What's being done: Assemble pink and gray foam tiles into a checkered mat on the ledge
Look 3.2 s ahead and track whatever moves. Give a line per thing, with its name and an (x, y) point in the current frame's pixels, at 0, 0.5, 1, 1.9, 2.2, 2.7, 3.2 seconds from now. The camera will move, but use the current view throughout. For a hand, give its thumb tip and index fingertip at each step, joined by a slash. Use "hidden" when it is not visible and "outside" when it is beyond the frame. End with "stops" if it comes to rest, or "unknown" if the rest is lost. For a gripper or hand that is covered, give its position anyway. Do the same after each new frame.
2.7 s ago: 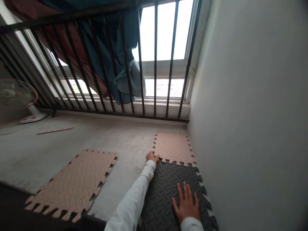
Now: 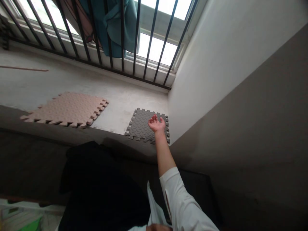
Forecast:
right hand: (160, 118)/(157, 115) (156, 116)/(154, 111) (132, 122)/(132, 124) (135, 143)/(134, 142) (141, 143)/(143, 140) (139, 144)/(138, 141) (152, 144)/(154, 140)

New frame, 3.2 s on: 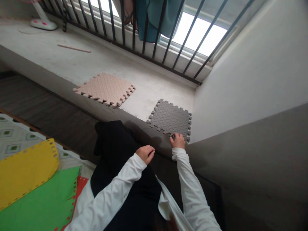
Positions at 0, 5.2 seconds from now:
pink foam tile: (106, 89) (119, 87)
left hand: (154, 151)/(155, 152) (131, 101)/(132, 98)
right hand: (171, 137)/(173, 134) (177, 127)/(175, 117)

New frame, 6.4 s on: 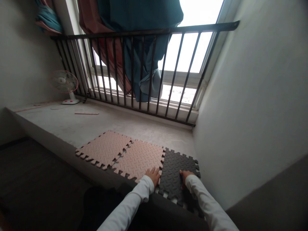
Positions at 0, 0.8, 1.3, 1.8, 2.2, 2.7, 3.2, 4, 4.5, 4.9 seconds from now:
pink foam tile: (140, 160) (135, 156) (136, 156) (134, 156) (135, 156) (134, 156) (132, 157) stops
left hand: (158, 183)/(161, 175) (149, 178)/(154, 172) (148, 177)/(154, 171) (147, 178)/(152, 172) (147, 180)/(150, 176) (153, 165)/(155, 163) (156, 154)/(157, 155) (158, 160)/(158, 156) (162, 155)/(160, 152) (162, 152)/(161, 150)

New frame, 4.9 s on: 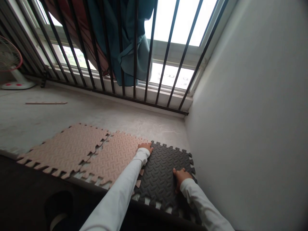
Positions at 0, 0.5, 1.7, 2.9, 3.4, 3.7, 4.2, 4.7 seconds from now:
pink foam tile: (67, 150) (67, 150) (67, 147) (162, 162) (162, 166) (161, 169) (163, 162) (166, 145)
left hand: (152, 149)/(151, 145) (145, 163)/(146, 151) (71, 172)/(79, 165) unknown
right hand: (180, 198)/(173, 168) (179, 197)/(173, 169) (179, 192)/(172, 171) (174, 203)/(174, 186) (167, 216)/(165, 195) (163, 217)/(162, 197) (152, 183)/(154, 171) (164, 162)/(164, 155)

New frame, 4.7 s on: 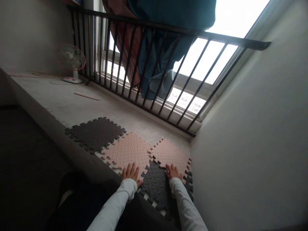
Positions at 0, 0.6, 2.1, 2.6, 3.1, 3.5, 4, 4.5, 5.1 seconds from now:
pink foam tile: (170, 157) (174, 150) stops
dark gray foam tile: (96, 133) (96, 133) (96, 133) (96, 133) (96, 133) (96, 133) (97, 134) (129, 125) (149, 134)
right hand: (166, 171)/(166, 165) (174, 163)/(173, 157) (166, 161)/(171, 159) (175, 164)/(183, 165) (174, 165)/(180, 163) (174, 165)/(180, 163) (173, 164)/(180, 163) (174, 163)/(178, 160) unknown

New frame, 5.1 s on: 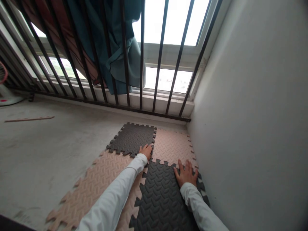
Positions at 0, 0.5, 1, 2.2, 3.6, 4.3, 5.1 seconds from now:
left hand: (149, 155)/(153, 149) (147, 155)/(152, 149) (153, 156)/(153, 148) (157, 141)/(155, 135) (154, 175)/(151, 160) outside outside

